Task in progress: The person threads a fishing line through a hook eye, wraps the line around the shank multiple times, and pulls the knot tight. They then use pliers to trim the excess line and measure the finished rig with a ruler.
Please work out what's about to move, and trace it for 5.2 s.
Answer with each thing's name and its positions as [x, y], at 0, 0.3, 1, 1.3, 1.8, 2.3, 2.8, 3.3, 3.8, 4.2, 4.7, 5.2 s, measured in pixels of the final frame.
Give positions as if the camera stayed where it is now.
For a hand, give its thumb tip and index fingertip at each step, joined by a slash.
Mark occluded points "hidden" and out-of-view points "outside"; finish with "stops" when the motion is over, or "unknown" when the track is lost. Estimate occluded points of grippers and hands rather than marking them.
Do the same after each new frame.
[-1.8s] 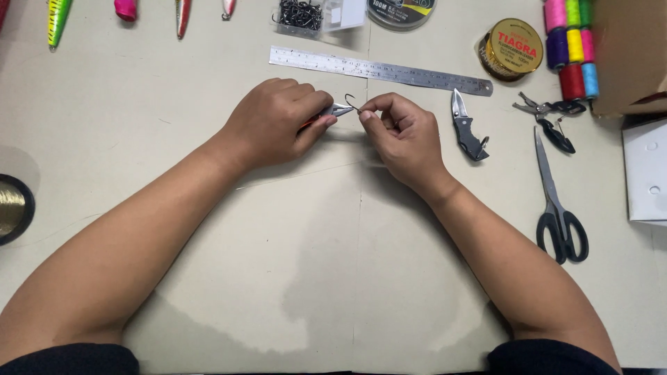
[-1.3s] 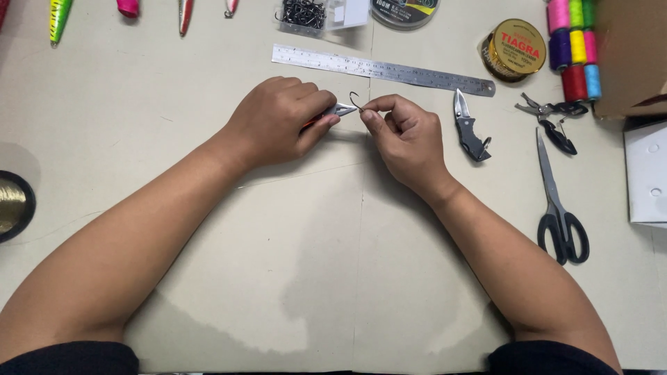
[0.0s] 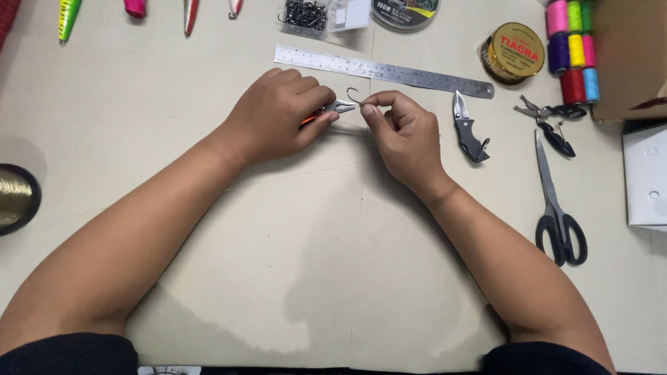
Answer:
orange-handled pliers: [327, 109] [276, 92] [132, 74] stops
fishing hook with line: [353, 97] [357, 96] [354, 100] [354, 105] [350, 91] [342, 98] [342, 95] [340, 94] stops
metal nail clipper: hidden hidden [443, 148] [443, 148] [440, 146] [437, 143] [376, 77] [364, 84] [358, 88] [357, 92] stops
left hand: [333, 116]/[326, 106] [280, 101]/[273, 83] [227, 96]/[238, 63] [344, 103]/[356, 94] [337, 90]/[341, 84] [329, 93]/[337, 91] [331, 85]/[338, 83] [333, 81]/[341, 85] [333, 80]/[339, 83] [332, 79]/[339, 86] stops
right hand: [372, 106]/[364, 104] [370, 109]/[368, 113] [368, 112]/[367, 116] [370, 114]/[362, 114] [389, 96]/[385, 85] [434, 151]/[436, 122] [378, 87]/[380, 57] [367, 99]/[375, 64] [362, 109]/[371, 74] [362, 112]/[371, 76] [360, 112]/[366, 72] [360, 111]/[365, 75]

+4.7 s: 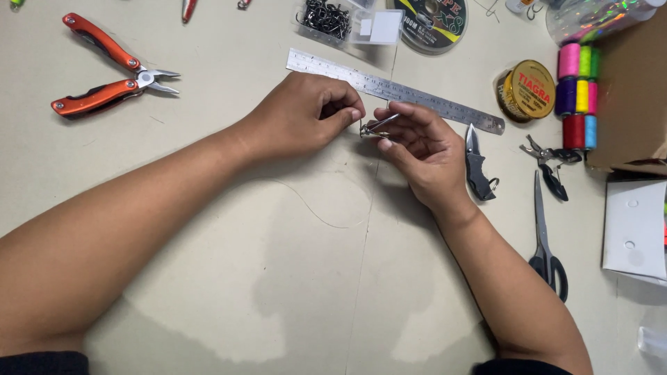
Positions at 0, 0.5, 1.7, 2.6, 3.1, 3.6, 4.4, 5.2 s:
fishing hook with line: [361, 124] [360, 124] [358, 125] [358, 126] [361, 117] [367, 120] [372, 125] [418, 78]
metal nail clipper: [378, 126] [378, 126] [377, 128] [377, 130] [530, 138] [575, 290] [459, 251] [459, 251]
left hand: [355, 110]/[361, 117] [353, 110]/[361, 117] [354, 109]/[360, 116] [353, 110]/[362, 114] [355, 108]/[367, 102] [356, 112]/[360, 114] [358, 121]/[359, 123] [363, 142]/[390, 112]
right hand: [381, 146]/[394, 104] [381, 144]/[392, 106] [383, 140]/[391, 115] [381, 139]/[390, 121] [532, 142]/[565, 130] [568, 296]/[585, 267] [425, 152]/[422, 150] [420, 98]/[407, 91]

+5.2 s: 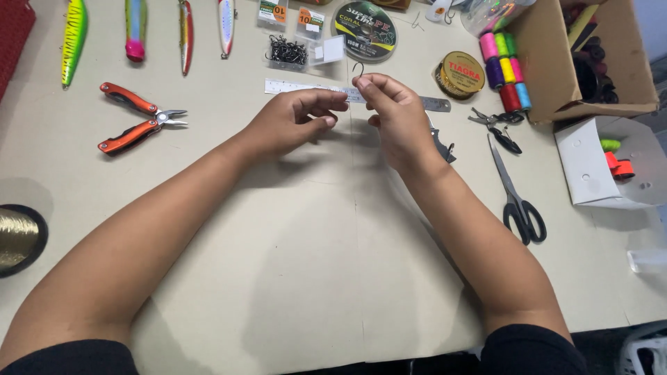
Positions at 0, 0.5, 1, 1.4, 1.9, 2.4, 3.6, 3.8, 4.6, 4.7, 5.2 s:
fishing hook with line: [359, 70] [364, 81] [372, 102] [375, 96] [343, 127] [338, 131] [376, 118] [367, 138] [372, 128] [372, 129] [365, 118]
left hand: [331, 124]/[346, 99] [312, 75]/[349, 109] [337, 95]/[346, 115] [352, 117]/[358, 122] [333, 106]/[340, 112] [340, 106]/[343, 114] [302, 80]/[299, 85] [297, 89]/[296, 93] [290, 82]/[291, 85] [287, 83]/[290, 82] [277, 74]/[280, 73]
right hand: [364, 83]/[354, 81] [365, 92]/[359, 93] [376, 114]/[370, 112] [379, 108]/[372, 105] [370, 103]/[370, 77] [368, 101]/[369, 101] [408, 107]/[404, 111] [401, 107]/[401, 115] [396, 105]/[380, 85] [381, 94]/[369, 75] [357, 101]/[351, 104]

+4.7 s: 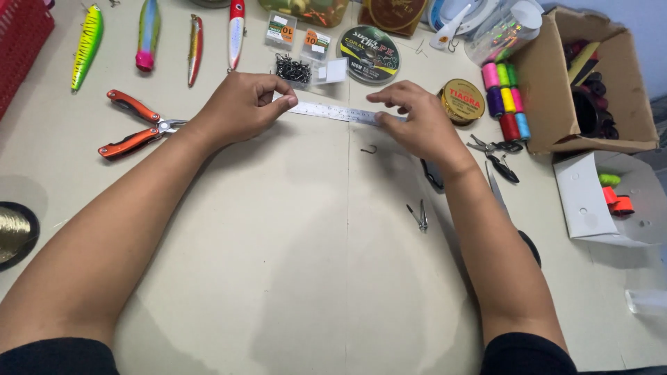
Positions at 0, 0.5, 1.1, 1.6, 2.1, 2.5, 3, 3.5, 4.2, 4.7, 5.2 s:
fishing hook with line: [369, 150] [362, 139] [359, 131] [350, 126] stops
left hand: [288, 100]/[291, 99] [278, 92]/[282, 90] [263, 91]/[265, 90] [260, 91]/[263, 92] [256, 95]/[261, 98] [256, 96]/[260, 97] [256, 95]/[259, 97] [253, 94]/[257, 98] [257, 91]/[258, 90] [256, 95]/[262, 95] [260, 91]/[262, 94]
right hand: [379, 117]/[368, 97] [355, 122]/[350, 124] [356, 112]/[354, 107] [347, 102]/[345, 106] [353, 107]/[348, 110] stops

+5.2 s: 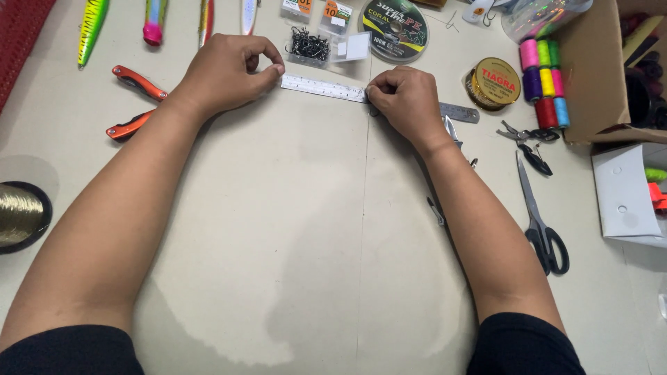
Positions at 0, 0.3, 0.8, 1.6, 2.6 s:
fishing hook with line: [373, 110] [373, 111] [374, 112] [378, 110] [327, 161]
left hand: [275, 71]/[277, 73] [275, 66]/[277, 67] [273, 75]/[276, 76] [341, 73]/[344, 80] [346, 61]/[352, 62]
right hand: [374, 88]/[370, 92] [375, 89]/[372, 93] [374, 88]/[372, 95] [396, 85]/[358, 26] [359, 75]/[344, 81]

